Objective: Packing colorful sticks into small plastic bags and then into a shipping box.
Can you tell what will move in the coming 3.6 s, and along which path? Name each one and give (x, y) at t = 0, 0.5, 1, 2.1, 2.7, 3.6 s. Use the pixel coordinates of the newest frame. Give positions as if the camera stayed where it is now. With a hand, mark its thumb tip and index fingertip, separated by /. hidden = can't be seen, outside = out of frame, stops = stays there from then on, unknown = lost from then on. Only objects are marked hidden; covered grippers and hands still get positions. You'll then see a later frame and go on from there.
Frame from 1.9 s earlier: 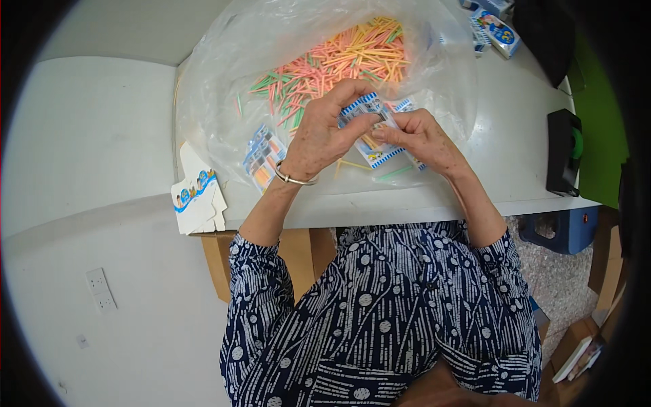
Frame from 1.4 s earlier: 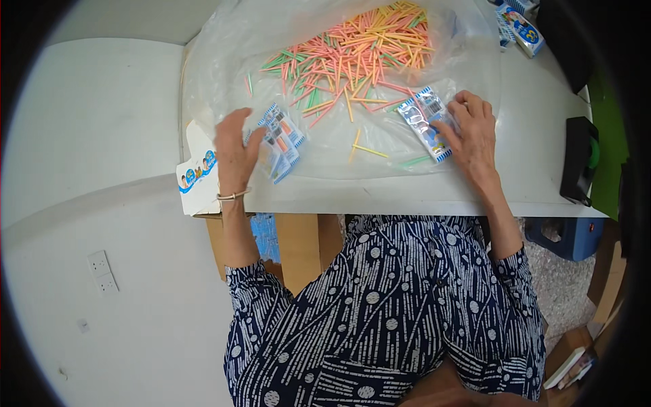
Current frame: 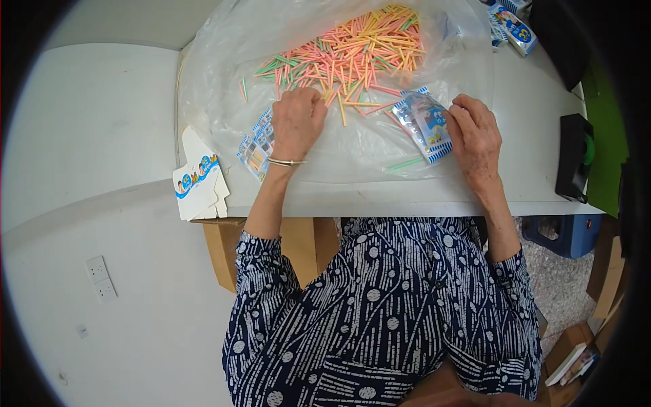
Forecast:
small blue-striped plastic bag: (427, 122) (441, 105) (402, 126) (400, 131) (383, 38) (381, 64)
bunch of colorful sticks: hidden hidden hidden (287, 66) (358, 100) (334, 62)
left hand: (324, 104)/(316, 99) (322, 113)/(314, 107) (306, 102)/(285, 94) (294, 80)/(287, 80) (372, 89)/(375, 89) (350, 60)/(359, 54)
right hand: (451, 115)/(454, 109) (454, 100)/(449, 96) (415, 115)/(410, 107) (411, 120)/(410, 121) (396, 31)/(379, 31) (382, 55)/(377, 56)

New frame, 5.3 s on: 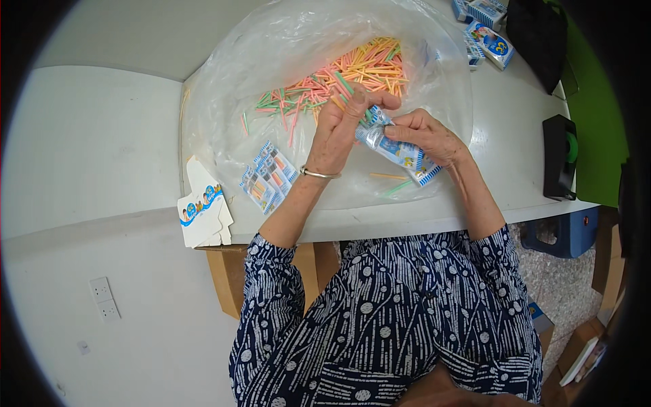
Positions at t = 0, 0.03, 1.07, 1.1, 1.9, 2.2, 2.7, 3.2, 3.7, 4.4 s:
small blue-striped plastic bag: (392, 141) (391, 140) (380, 123) (379, 121) (412, 107) (405, 113) (403, 121) (398, 127) (398, 131) (394, 145)
bunch of colorful sticks: (350, 98) (349, 96) (379, 132) (378, 130) (408, 114) (400, 119) (399, 125) (395, 135) (396, 136) (390, 152)
left hand: (361, 88)/(392, 105) (361, 89)/(393, 105) (371, 114)/(365, 83) (370, 111)/(364, 81) (382, 162)/(382, 152) (383, 180)/(386, 175) (396, 190)/(402, 183) (393, 197)/(407, 178) (369, 160)/(378, 142) (376, 120)/(377, 110)
right hand: (385, 132)/(378, 140) (386, 131)/(378, 139) (384, 114)/(376, 118) (384, 113)/(377, 117) (415, 114)/(406, 111) (406, 118)/(398, 118) (402, 125)/(394, 130) (400, 133)/(395, 133) (404, 135)/(396, 137) (397, 148)/(391, 152)

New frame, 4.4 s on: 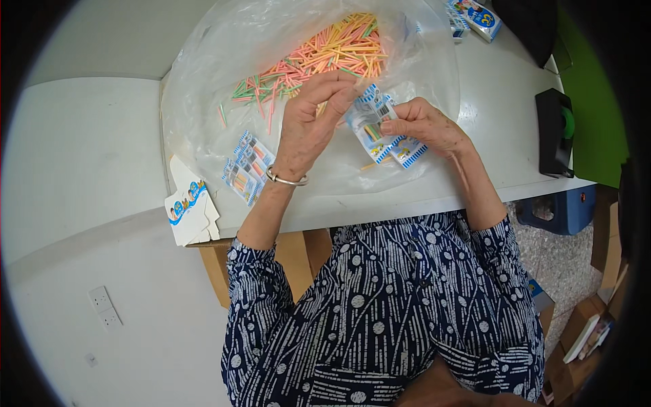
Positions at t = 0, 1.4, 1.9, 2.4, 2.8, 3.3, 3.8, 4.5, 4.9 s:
small blue-striped plastic bag: (374, 124) (236, 184) stops
small blue-striped plastic bag: (405, 146) (392, 126) (385, 125) (406, 166) (418, 171) (422, 171) (425, 173) (362, 206) (351, 203)
bunch of colorful sticks: (371, 132) (240, 188) stops
yellow stick: (370, 165) (370, 165) (370, 165) (350, 134) (338, 118) hidden hidden hidden hidden
left hand: (354, 99)/(354, 88) (378, 109)/(371, 93) (374, 107)/(373, 98) (372, 160)/(371, 152) (357, 156)/(359, 146) (363, 119)/(363, 106) (349, 100)/(343, 98) (329, 148)/(336, 124) (322, 105)/(287, 83)
right hand: (380, 127)/(374, 132) (410, 115)/(410, 103) (394, 123)/(398, 135) (418, 157)/(414, 157) (431, 170)/(425, 161) (437, 167)/(433, 162) (437, 171)/(436, 165) (380, 196)/(370, 186) (365, 200)/(356, 191)

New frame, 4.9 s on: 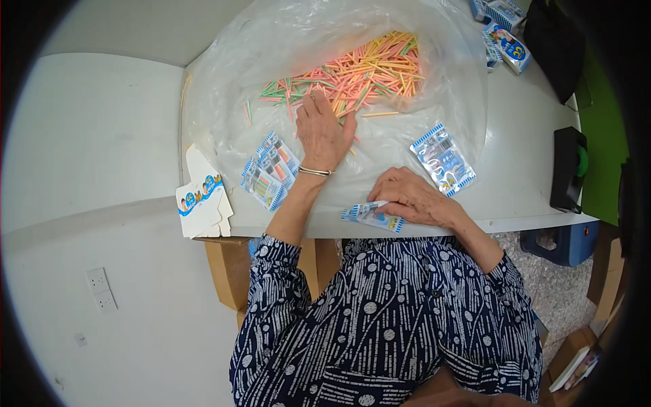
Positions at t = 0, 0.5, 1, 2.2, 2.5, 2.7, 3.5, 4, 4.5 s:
small blue-striped plastic bag: (374, 216) (375, 215) (399, 112) (404, 54) (406, 95) (403, 113) (400, 133) (398, 133) (396, 126)
bunch of colorful sticks: hidden (314, 86) (333, 91) (356, 94) (341, 72) (337, 63) (347, 67) (353, 75) (356, 82)
left hand: (353, 116)/(322, 90) (320, 98)/(318, 90) (339, 89)/(330, 95) (374, 94)/(379, 94) (357, 65)/(363, 67) (348, 50)/(353, 51) (362, 59)/(371, 59) (376, 77)/(386, 79) (367, 74)/(392, 84)
right hand: (385, 214)/(377, 205) (383, 213)/(377, 204) (401, 121)/(390, 120) (409, 57)/(398, 54) (413, 94)/(406, 99) (408, 112)/(402, 119) (407, 133)/(399, 138) (403, 133)/(394, 136) (401, 124)/(391, 127)

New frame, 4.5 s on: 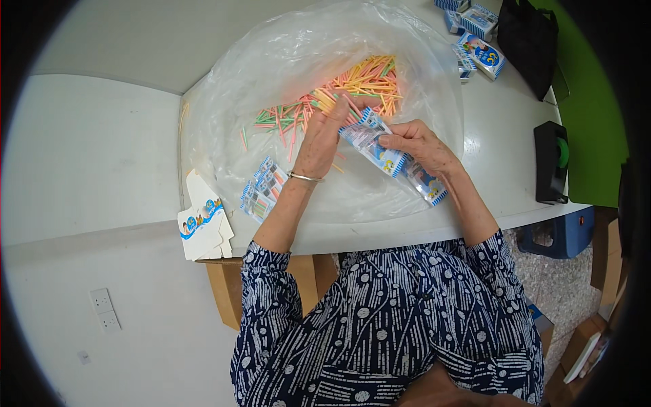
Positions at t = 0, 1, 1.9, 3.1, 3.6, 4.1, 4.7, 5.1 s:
small blue-striped plastic bag: (376, 142) (375, 135) (380, 138) (411, 102) (398, 118) (387, 134) (377, 152) (377, 158)
bunch of colorful sticks: (336, 105) (373, 138) (380, 140) (412, 107) (399, 123) (388, 138) (380, 156) (378, 164)
small bunch of yellow sticks: hidden hidden (331, 165) (383, 161) (329, 146) (339, 133) (357, 112) (378, 158)
left hand: (344, 97)/(368, 104) (347, 105)/(340, 85) (350, 110)/(357, 103) (376, 149)/(374, 133) (353, 174)/(362, 160) (325, 167)/(338, 150) (349, 108)/(344, 90) (371, 143)/(371, 134)
right hand: (380, 140)/(372, 144) (380, 133)/(368, 136) (383, 127)/(369, 127) (409, 114)/(401, 114) (399, 126)/(393, 130) (389, 141)/(383, 146) (383, 161)/(382, 165) (380, 169)/(378, 169)

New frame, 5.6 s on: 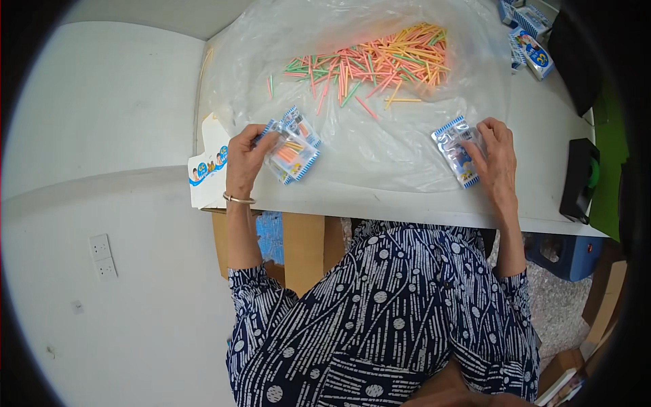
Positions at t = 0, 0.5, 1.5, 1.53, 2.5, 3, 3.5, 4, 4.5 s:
small blue-striped plastic bag: (463, 151) (464, 143) (445, 126) (440, 127) (441, 128) (454, 50) (442, 45) (453, 57) (450, 93)
bunch of colorful sticks: hidden hidden hidden hidden (399, 41) (401, 46) (397, 44) (379, 37) (381, 27)
left hand: (275, 138)/(275, 132) (380, 123)/(371, 98) (419, 90)/(414, 86) (416, 84)/(412, 79) (400, 55)/(401, 39) (413, 44)/(428, 48) (422, 46)/(424, 41) (380, 20)/(400, 29) (382, 4)/(409, 19)
right hand: (467, 143)/(476, 128) (466, 135)/(472, 126) (442, 123)/(441, 126) (443, 122)/(442, 127) (435, 123)/(438, 130) (444, 53)/(435, 45) (440, 48)/(439, 38) (456, 57)/(447, 54) (441, 89)/(432, 97)

